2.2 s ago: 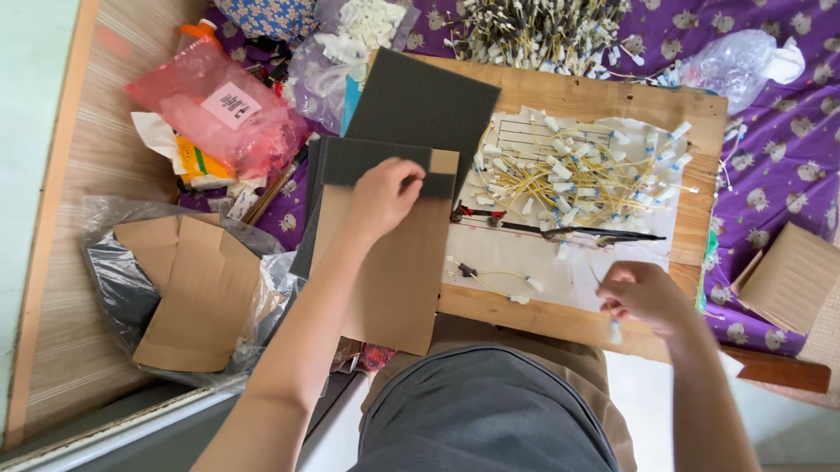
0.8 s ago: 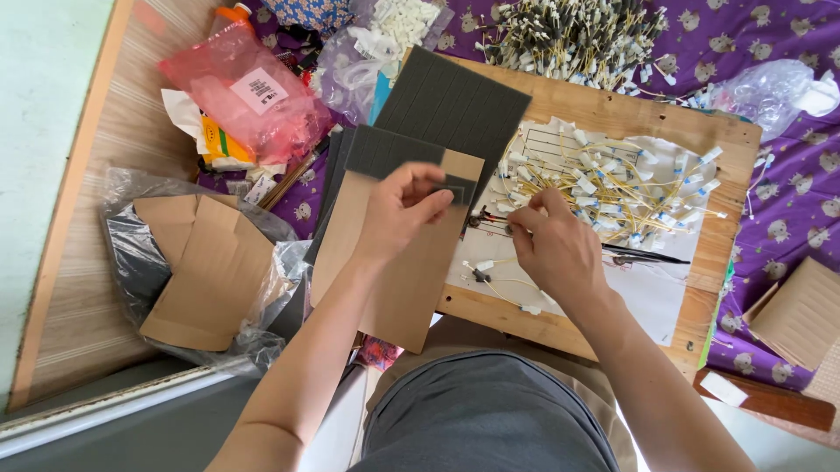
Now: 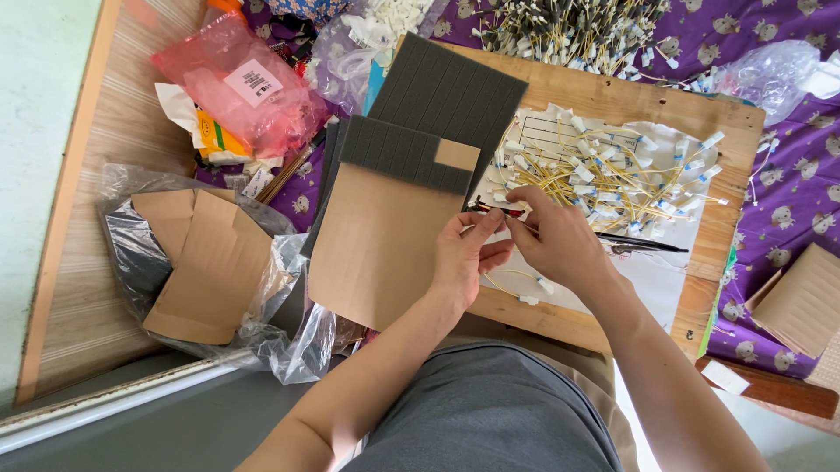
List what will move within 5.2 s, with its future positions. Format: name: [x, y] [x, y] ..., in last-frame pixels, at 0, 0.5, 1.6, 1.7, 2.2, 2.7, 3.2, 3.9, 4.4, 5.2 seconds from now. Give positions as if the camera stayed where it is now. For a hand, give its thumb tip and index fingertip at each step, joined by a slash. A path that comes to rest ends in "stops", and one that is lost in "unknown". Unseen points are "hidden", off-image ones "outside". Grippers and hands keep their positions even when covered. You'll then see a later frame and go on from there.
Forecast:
yellow wire with white connectors: [509, 216] [517, 237] [499, 255] [498, 255] [509, 275] stops
yellow wire with white connectors: hidden hidden hidden hidden hidden [544, 293] [519, 225] [505, 213] [504, 213] [520, 236]
small black foam pad: [496, 220] [496, 236] [467, 250] [463, 257] [480, 267] stops
small black foam pad: hidden hidden hidden hidden [429, 149] [432, 153] [429, 155] [477, 217] [492, 219] [500, 241]
left hand: [499, 210]/[487, 219] [479, 223]/[500, 222] [492, 258]/[487, 247] [491, 265]/[488, 255] [492, 270]/[492, 262] [424, 166]/[436, 143] [425, 166]/[429, 148] [478, 230]/[468, 228] [487, 224]/[481, 227] [492, 238]/[502, 224]
right hand: [514, 226]/[507, 202] [512, 237]/[512, 237] [516, 248]/[510, 248] [524, 252]/[517, 244] [532, 254]/[533, 250] [554, 283]/[543, 274] [517, 228]/[517, 219] [507, 222]/[504, 211] [508, 221]/[503, 209] [514, 233]/[516, 234]

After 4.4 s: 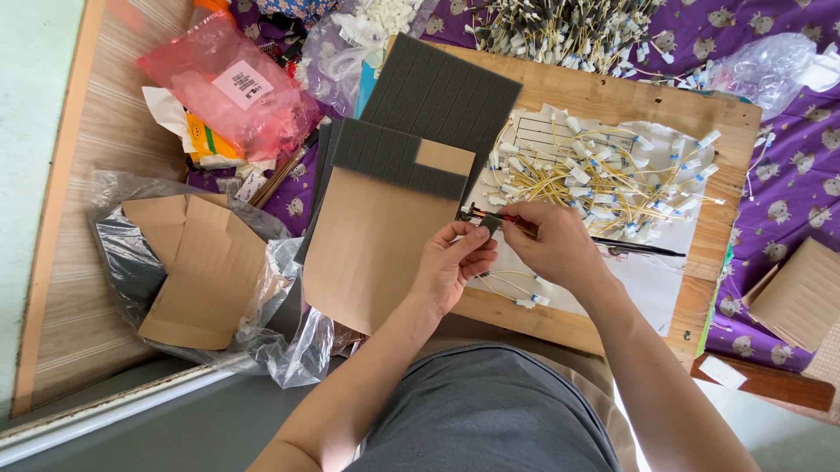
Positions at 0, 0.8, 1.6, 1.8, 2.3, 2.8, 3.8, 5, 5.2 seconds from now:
brown backing sheet with black foam pads: [386, 226] [386, 226] [386, 226] [386, 226] [386, 226] [386, 226] [386, 226] [398, 234] [398, 238]
yellow wire with white connectors: [501, 219] [518, 244] [497, 252] [510, 257] [517, 249] stops
bunch of yellow wires: hidden hidden hidden hidden [552, 190] [557, 191] [611, 151] [562, 189] [553, 200]
small black foam pad: [490, 226] [498, 251] [499, 256] [483, 251] [493, 242] stops
left hand: [484, 231]/[478, 233] [489, 248]/[500, 233] [509, 268]/[502, 210] [505, 258]/[502, 244] [453, 212]/[456, 209] [443, 137]/[448, 139] [537, 124]/[539, 139] [413, 165]/[420, 144] [415, 172]/[408, 159]
right hand: [506, 228]/[500, 215] [512, 243]/[514, 244] [517, 257]/[512, 261] [526, 259]/[513, 259] [547, 208]/[537, 180] [559, 202]/[548, 176] [611, 118]/[581, 104] [537, 200]/[533, 187] [530, 216]/[536, 213]

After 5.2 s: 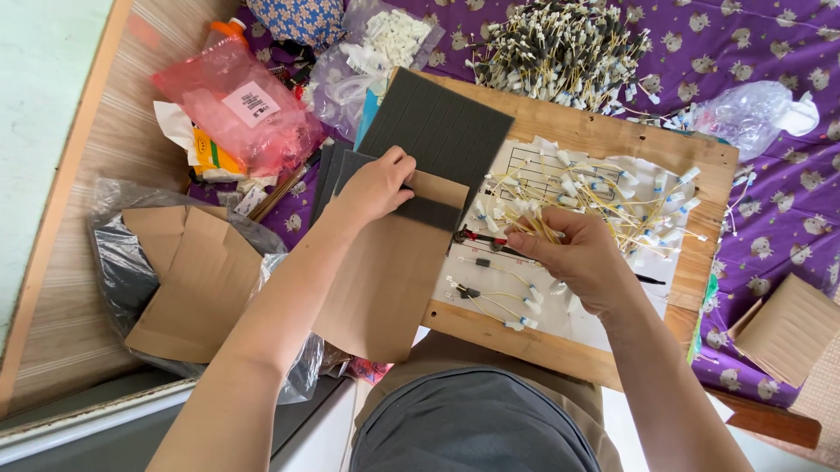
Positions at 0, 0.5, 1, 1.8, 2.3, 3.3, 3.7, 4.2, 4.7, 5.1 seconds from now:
bunch of yellow wires: [535, 224] [510, 228] [503, 220] [516, 229] [532, 223] [537, 240] [531, 241] [516, 227] [505, 235] [517, 227]
yellow wire with white connectors: hidden hidden [463, 230] [482, 236] [489, 238] [483, 259] [479, 279] [485, 287] [485, 287] hidden
small black foam pad: [407, 181] [440, 185] [419, 198] [481, 248] [488, 241] [488, 260] [451, 268] [459, 275] [459, 275] hidden
small black foam pad: hidden hidden hidden hidden hidden hidden [391, 177] [396, 174] [386, 178] [466, 253]
left hand: [409, 193]/[403, 181] [454, 212]/[432, 183] [434, 213]/[414, 199] [478, 253]/[470, 257] [469, 245]/[476, 267] [483, 286]/[473, 208] [475, 271]/[468, 256] [395, 185]/[410, 162] [399, 195]/[383, 177] [462, 261]/[454, 259]
right hand: [514, 238]/[520, 236] [491, 242]/[493, 234] [475, 244]/[478, 239] [491, 248]/[496, 234] [499, 240]/[508, 235] [505, 264]/[508, 263] [529, 226]/[513, 235] [496, 237]/[497, 237] [490, 247]/[490, 239] [489, 246]/[491, 237]

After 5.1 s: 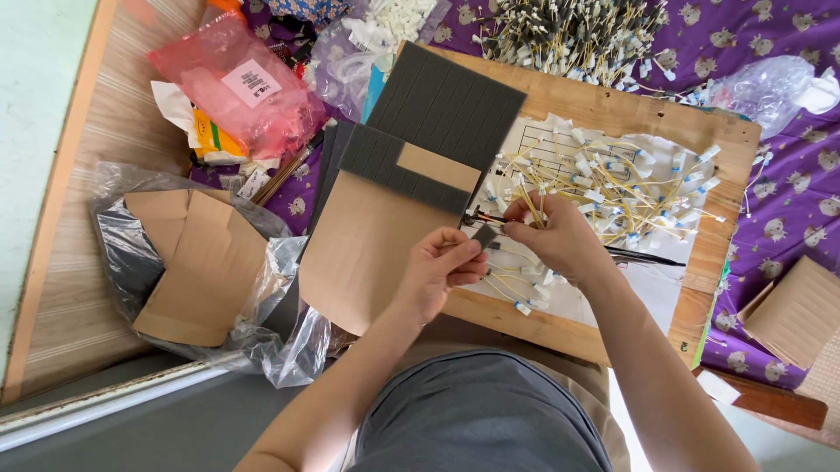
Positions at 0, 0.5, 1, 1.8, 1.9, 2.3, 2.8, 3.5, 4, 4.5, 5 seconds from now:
bunch of yellow wires: [534, 210] [534, 213] [548, 233] [558, 228] [559, 229] [566, 231] [553, 239] [560, 226] [581, 229] [606, 195] [538, 201]
yellow wire with white connectors: [496, 220] [497, 223] [499, 244] [507, 246] [503, 245] [502, 236] [499, 241] [507, 237] [496, 262] [498, 284] [497, 292]
small black foam pad: [483, 237] [495, 230] [501, 232] [510, 244] [508, 246] [502, 239] [504, 245] [507, 237] [467, 250] [472, 264] [473, 274]
left hand: [476, 246]/[467, 244] [494, 227]/[486, 238] [452, 200]/[498, 220] [509, 258]/[505, 241] [502, 257]/[501, 242] [503, 247]/[472, 215] [466, 196]/[499, 207] [489, 226]/[493, 180] [496, 263]/[492, 205] [486, 266]/[489, 258] [389, 166]/[403, 143]
right hand: [505, 230]/[507, 220] [507, 236]/[510, 222] [507, 247]/[520, 251] [521, 241]/[530, 242] [522, 239]/[531, 238] [523, 244]/[528, 240] [521, 245]/[524, 242] [527, 244]/[527, 244] [573, 194]/[548, 193] [591, 180]/[580, 210] [499, 212]/[500, 207]

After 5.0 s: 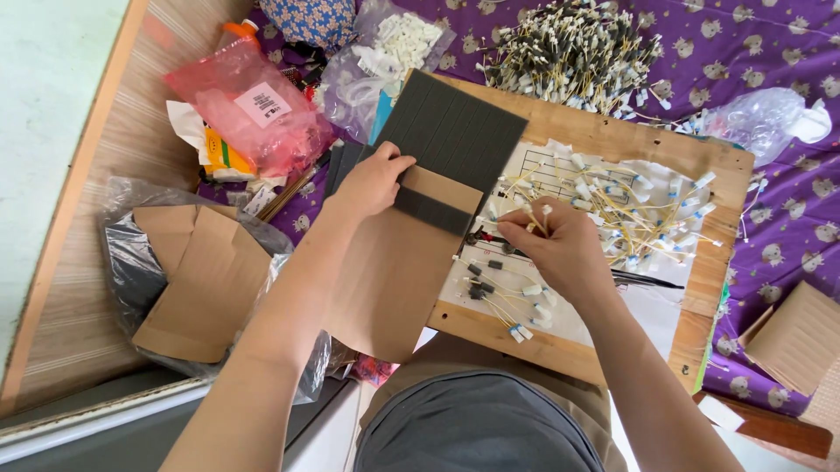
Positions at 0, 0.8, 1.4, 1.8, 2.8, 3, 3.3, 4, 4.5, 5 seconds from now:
bunch of yellow wires: [538, 223] [529, 233] [530, 235] [531, 239] [549, 251] [546, 255] [542, 241] [587, 235] [541, 224] [515, 236]
yellow wire with white connectors: [496, 228] [495, 238] [498, 240] [501, 242] [499, 248] [496, 254] [497, 256] [496, 282] [509, 308] [509, 308]
small black foam pad: [398, 173] [472, 248] [494, 248] [498, 251] [500, 249] [499, 251] [499, 254] [471, 273] [495, 318] [495, 318]
left hand: [394, 187]/[409, 165] [468, 255]/[456, 253] [490, 254]/[480, 257] [500, 241]/[484, 251] [486, 245]/[494, 225] [462, 222]/[490, 208] [500, 275]/[500, 207] [498, 277]/[489, 253] [422, 213]/[437, 194] [441, 238]/[414, 228]
right hand: [501, 233]/[501, 227] [508, 251]/[505, 239] [506, 252]/[506, 240] [508, 246]/[516, 239] [522, 265]/[524, 258] [520, 266]/[523, 263] [521, 262]/[521, 263] [571, 211]/[555, 221] [515, 232]/[513, 227] [497, 235]/[498, 232]

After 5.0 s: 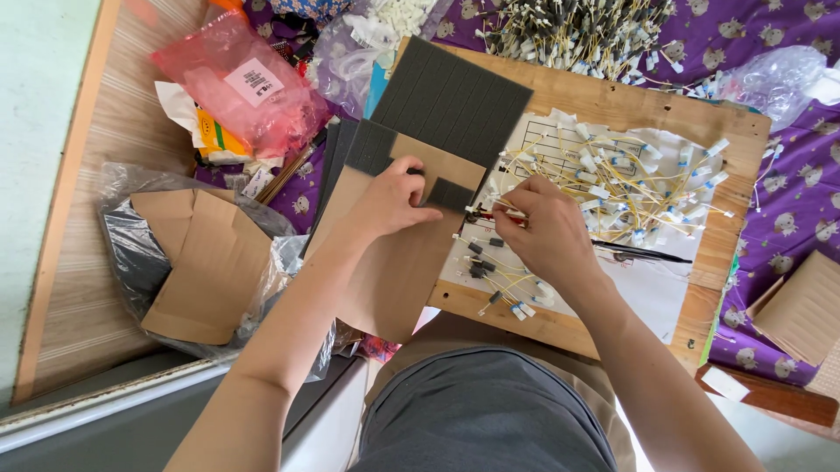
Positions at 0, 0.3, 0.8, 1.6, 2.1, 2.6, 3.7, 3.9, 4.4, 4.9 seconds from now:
bunch of yellow wires: [514, 212] [525, 213] [528, 213] [550, 214] [551, 234] [550, 232] [527, 206] [515, 200] [516, 200] [522, 207]
yellow wire with white connectors: [491, 215] [494, 215] [497, 214] [504, 219] [497, 234] [498, 231] [505, 272] stops
small black foam pad: [423, 191] [447, 212] [494, 226] [502, 223] [502, 237] [503, 234] [485, 266] [485, 266] [485, 266] hidden
small black foam pad: hidden [412, 178] [412, 178] [412, 178] [412, 178] [412, 178] [408, 183] [402, 177] [422, 186] [485, 231]
left hand: [439, 216]/[411, 207] [443, 224]/[431, 212] [489, 234]/[484, 232] [470, 219]/[515, 248] [509, 255]/[508, 209] [498, 249]/[488, 185] [420, 196]/[406, 188] [422, 205]/[393, 209] [415, 199]/[407, 191] [477, 240]/[475, 232]
right hand: [496, 213]/[497, 209] [505, 227]/[508, 218] [507, 228]/[510, 214] [522, 216]/[533, 223] [519, 238]/[530, 243] [522, 238]/[528, 242] [498, 220]/[502, 207] [484, 219]/[488, 212] [496, 214]/[496, 212] [508, 225]/[508, 214]

